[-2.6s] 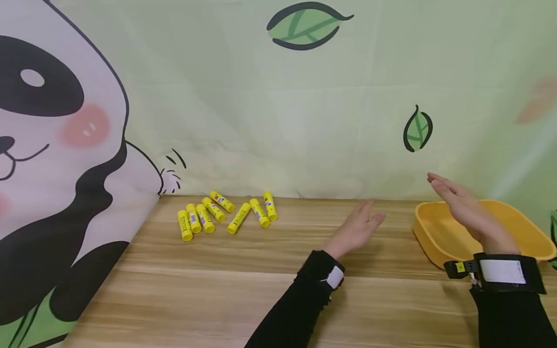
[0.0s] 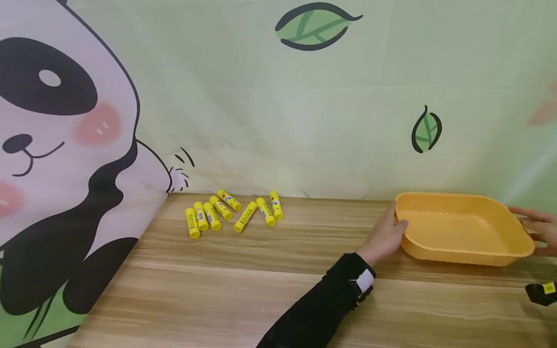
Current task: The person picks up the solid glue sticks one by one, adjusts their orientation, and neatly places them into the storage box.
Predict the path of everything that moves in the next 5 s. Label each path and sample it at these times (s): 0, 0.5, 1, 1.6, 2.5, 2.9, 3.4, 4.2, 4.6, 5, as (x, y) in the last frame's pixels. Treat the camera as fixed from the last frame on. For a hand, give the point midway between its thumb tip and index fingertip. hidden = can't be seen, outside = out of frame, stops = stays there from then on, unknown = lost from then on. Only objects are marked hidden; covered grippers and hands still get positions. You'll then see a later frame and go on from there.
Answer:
orange plastic storage box: (461, 229) (409, 219) (367, 226) (354, 243) (347, 256) (348, 257) (348, 257) (342, 256) stops
left hand: (387, 205) (344, 197) (307, 205) (291, 222) (286, 233) (286, 234) (286, 234) (281, 232) stops

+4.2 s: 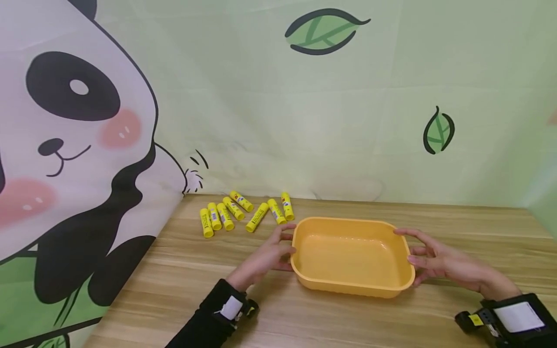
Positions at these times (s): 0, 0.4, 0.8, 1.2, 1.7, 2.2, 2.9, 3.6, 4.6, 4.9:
left hand: (291, 232) (292, 232) (292, 232) (292, 232) (291, 232) (289, 230) (289, 229) (289, 229) (269, 211) (266, 209)

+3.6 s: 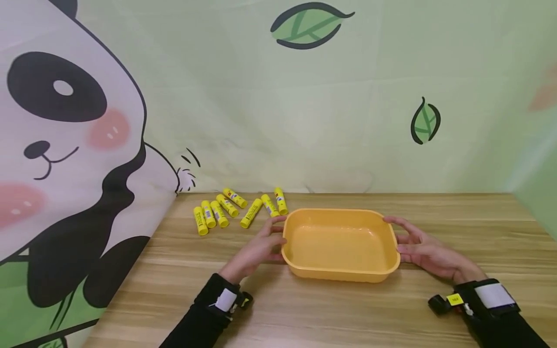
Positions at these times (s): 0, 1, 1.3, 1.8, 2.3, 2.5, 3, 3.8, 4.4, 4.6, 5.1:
left hand: (283, 224) (262, 207) (259, 205) (257, 204) (244, 199) (239, 198) (213, 189) (197, 191) (195, 198) (196, 201) (201, 205)

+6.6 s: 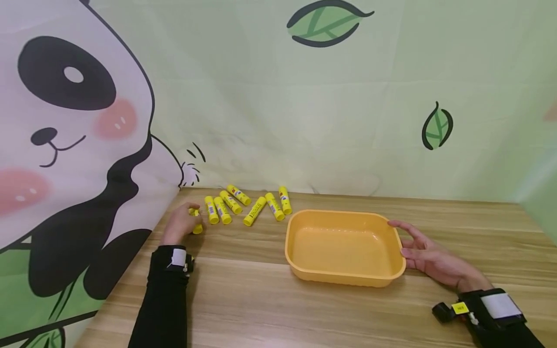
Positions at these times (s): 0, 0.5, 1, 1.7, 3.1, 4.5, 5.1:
yellow glue stick: (196, 221) (197, 212) (208, 209) (228, 203) (270, 213) (300, 232) (302, 238)
left hand: (203, 210) (203, 199) (214, 195) (233, 191) (272, 201) (302, 221) (304, 228)

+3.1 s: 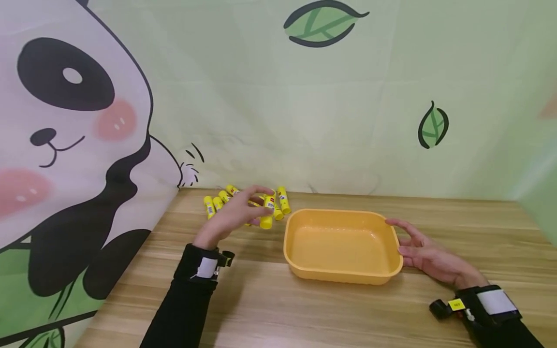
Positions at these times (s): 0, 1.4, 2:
yellow glue stick: (268, 212) (298, 231) (300, 237)
left hand: (271, 200) (301, 220) (303, 227)

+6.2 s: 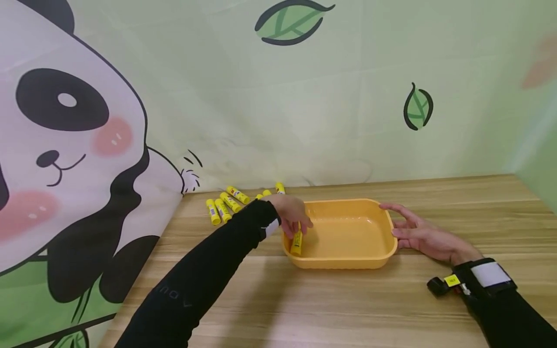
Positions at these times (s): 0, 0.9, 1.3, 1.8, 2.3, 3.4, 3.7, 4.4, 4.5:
left hand: (304, 225) (309, 201) (301, 196) (279, 178) (257, 172) (212, 187) (212, 192) (214, 198) (214, 199)

